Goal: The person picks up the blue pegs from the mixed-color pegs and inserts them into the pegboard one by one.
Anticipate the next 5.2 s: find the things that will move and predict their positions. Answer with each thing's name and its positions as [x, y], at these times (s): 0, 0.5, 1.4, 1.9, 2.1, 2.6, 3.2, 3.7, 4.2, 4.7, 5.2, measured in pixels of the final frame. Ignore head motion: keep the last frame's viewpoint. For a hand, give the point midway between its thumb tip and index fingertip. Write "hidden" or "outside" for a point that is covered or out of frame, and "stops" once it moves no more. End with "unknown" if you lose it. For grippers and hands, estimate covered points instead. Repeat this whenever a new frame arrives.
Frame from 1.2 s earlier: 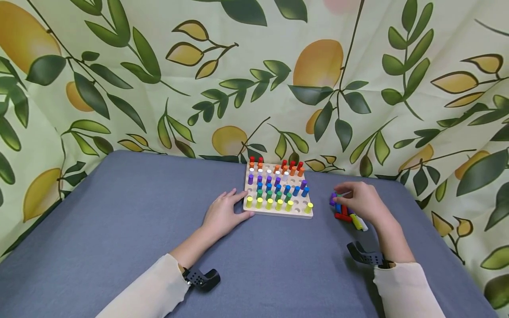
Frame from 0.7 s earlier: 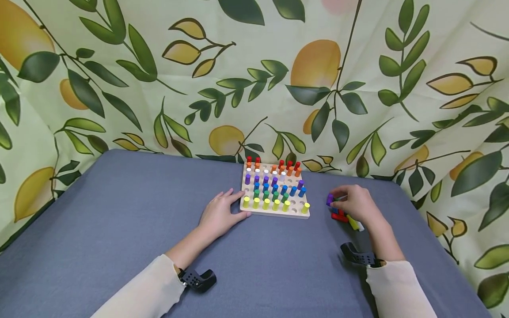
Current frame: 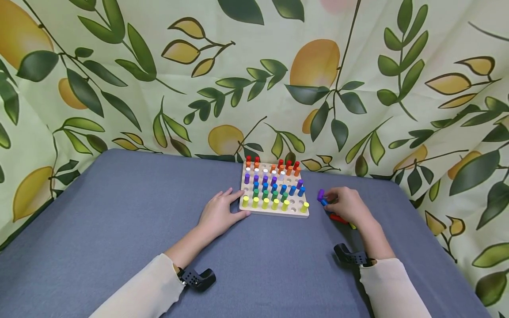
blue peg: [324, 202] [323, 198] [316, 183] [289, 175] [279, 172] [257, 171] [246, 175] [247, 178] [245, 183] stops
purple peg: [321, 195] [316, 193] hidden hidden [332, 200] stops
right hand: [328, 204] [326, 196] [316, 181] [289, 172] [278, 169] [257, 169] [246, 170] [246, 175] [245, 180] [246, 182] [247, 184]

